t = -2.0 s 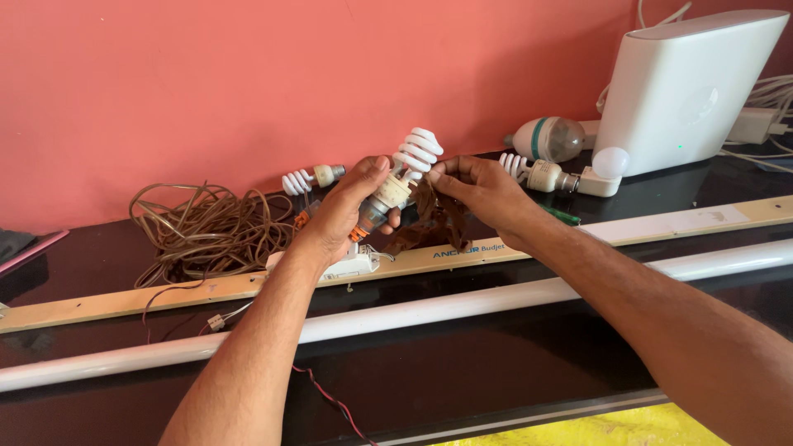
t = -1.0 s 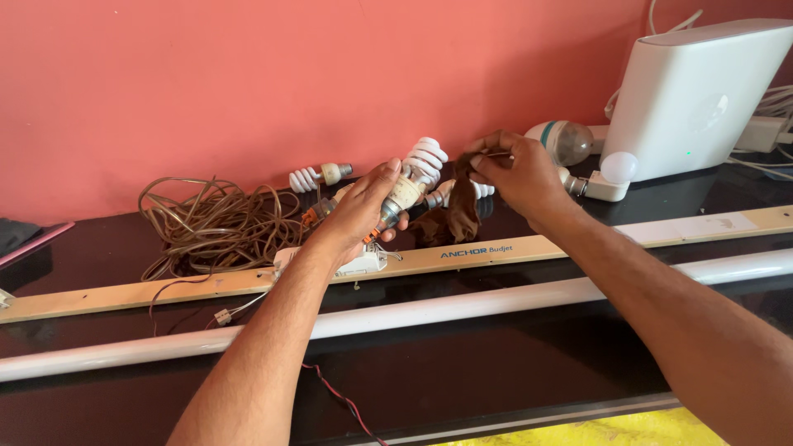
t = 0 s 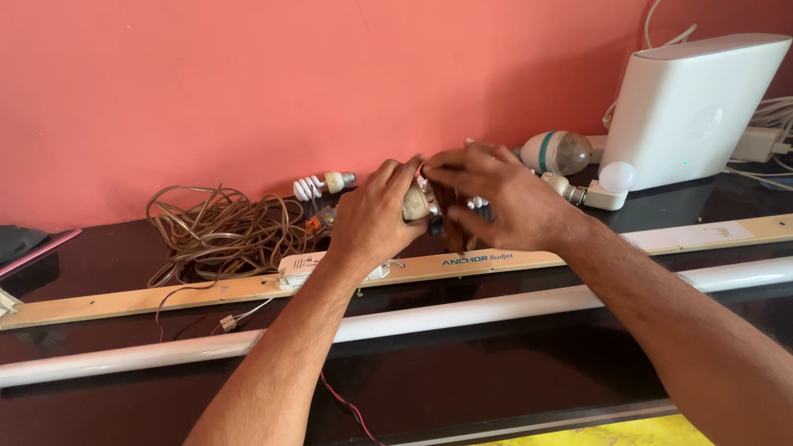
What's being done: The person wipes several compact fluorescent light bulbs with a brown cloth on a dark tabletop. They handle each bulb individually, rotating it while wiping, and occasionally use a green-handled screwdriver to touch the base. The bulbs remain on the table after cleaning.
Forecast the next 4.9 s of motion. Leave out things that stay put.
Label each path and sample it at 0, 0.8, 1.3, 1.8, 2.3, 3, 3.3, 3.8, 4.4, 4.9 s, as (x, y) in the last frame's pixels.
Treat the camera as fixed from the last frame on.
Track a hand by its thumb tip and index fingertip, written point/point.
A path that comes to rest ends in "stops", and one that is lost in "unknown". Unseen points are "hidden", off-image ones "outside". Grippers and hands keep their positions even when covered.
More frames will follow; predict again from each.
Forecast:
large spiral CFL bulb with socket: (419, 202) (420, 210) (417, 204) (403, 184) (386, 178) (410, 191) (422, 196) (431, 205) (441, 219) (446, 226)
brown cloth: (451, 211) (452, 227) (454, 223) (474, 198) (457, 226) (434, 224) (443, 229) (450, 231) (462, 235) (464, 242)
left hand: (423, 229)/(414, 160) (422, 241)/(425, 157) (430, 226)/(418, 182) (428, 190)/(401, 167) (385, 161)/(393, 178) (412, 183)/(420, 184) (414, 182)/(426, 163) (425, 190)/(426, 161) (437, 216)/(440, 170) (443, 241)/(442, 181)
right hand: (454, 218)/(430, 173) (460, 210)/(436, 187) (456, 212)/(436, 189) (484, 165)/(482, 151) (491, 218)/(469, 216) (439, 192)/(436, 177) (443, 189)/(429, 180) (458, 163)/(443, 187) (462, 146)/(439, 181) (446, 168)/(432, 194)

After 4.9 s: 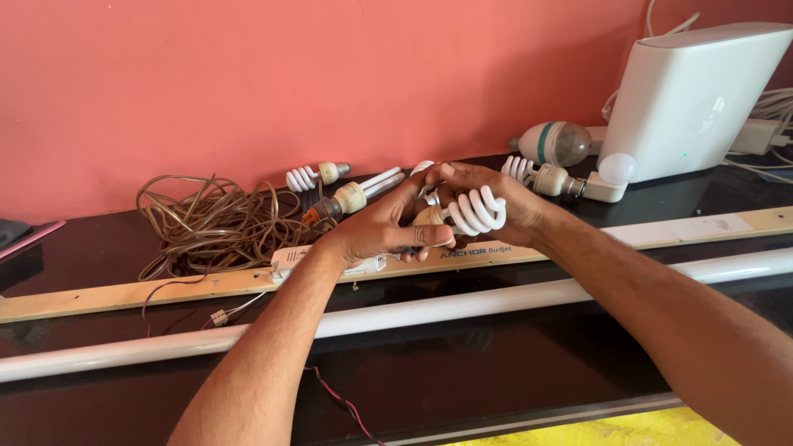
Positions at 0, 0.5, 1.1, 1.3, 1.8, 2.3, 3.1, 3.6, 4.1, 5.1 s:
large spiral CFL bulb with socket: (446, 221) (420, 208) (390, 179) (366, 164) (398, 180) (423, 206) (425, 224) (423, 235) stops
brown cloth: (463, 238) (476, 177) (480, 221) (476, 228) (487, 226) (511, 222) (503, 226) (504, 228) hidden hidden
straight-tube CFL bulb: (361, 193) (361, 193) (361, 193) (361, 193) (361, 193) (361, 193) (361, 193) (361, 193) (375, 192) (372, 145)
left hand: (443, 236)/(442, 175) (428, 237)/(416, 191) (405, 200)/(388, 172) (398, 178)/(376, 156) (413, 200)/(404, 164) (424, 236)/(413, 196) (424, 253)/(420, 211) (348, 137)/(329, 116) (358, 216)/(345, 173) (363, 180)/(340, 143)
right hand: (446, 161)/(432, 188) (491, 128)/(484, 140) (481, 212)/(481, 197) (453, 210)/(458, 198) (477, 207)/(504, 208) (500, 210)/(506, 199) (481, 206)/(485, 190) (471, 201)/(471, 183) (466, 213)/(463, 200) (428, 236)/(425, 205)

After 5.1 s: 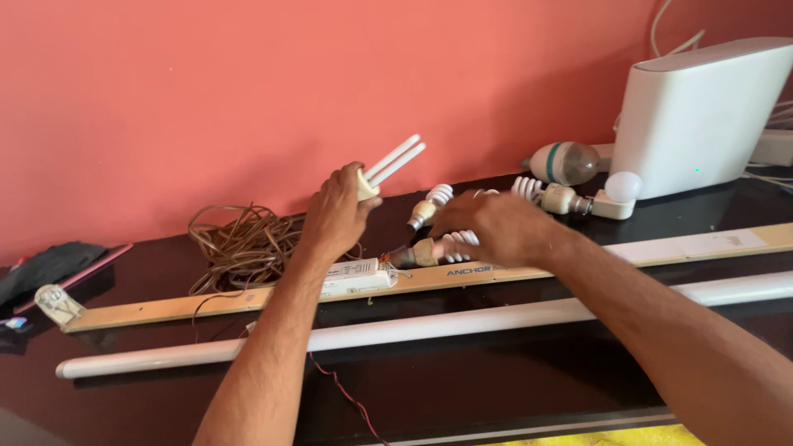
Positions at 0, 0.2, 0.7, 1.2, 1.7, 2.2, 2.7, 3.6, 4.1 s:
straight-tube CFL bulb: (375, 176) (371, 164) (382, 179) (436, 213) (438, 210) (441, 220) (441, 224) (452, 203) (452, 199)
dark bulb socket with orange connector: hidden hidden hidden hidden (401, 214) (414, 222) (418, 226) (388, 207) (390, 213)
left hand: (379, 201)/(358, 168) (384, 190)/(360, 151) (392, 210)/(373, 163) (447, 250)/(429, 179) (399, 227)/(394, 201) (404, 226)/(407, 199) (410, 227)/(404, 211) (410, 227)/(398, 199) (414, 232)/(406, 203)
right hand: (433, 252)/(432, 224) (425, 336)/(403, 292) (423, 318)/(408, 276) (476, 219)/(452, 173) (455, 231)/(457, 182) (441, 249)/(448, 198) (439, 253)/(453, 204) (450, 225)/(470, 179) (453, 220)/(472, 174)

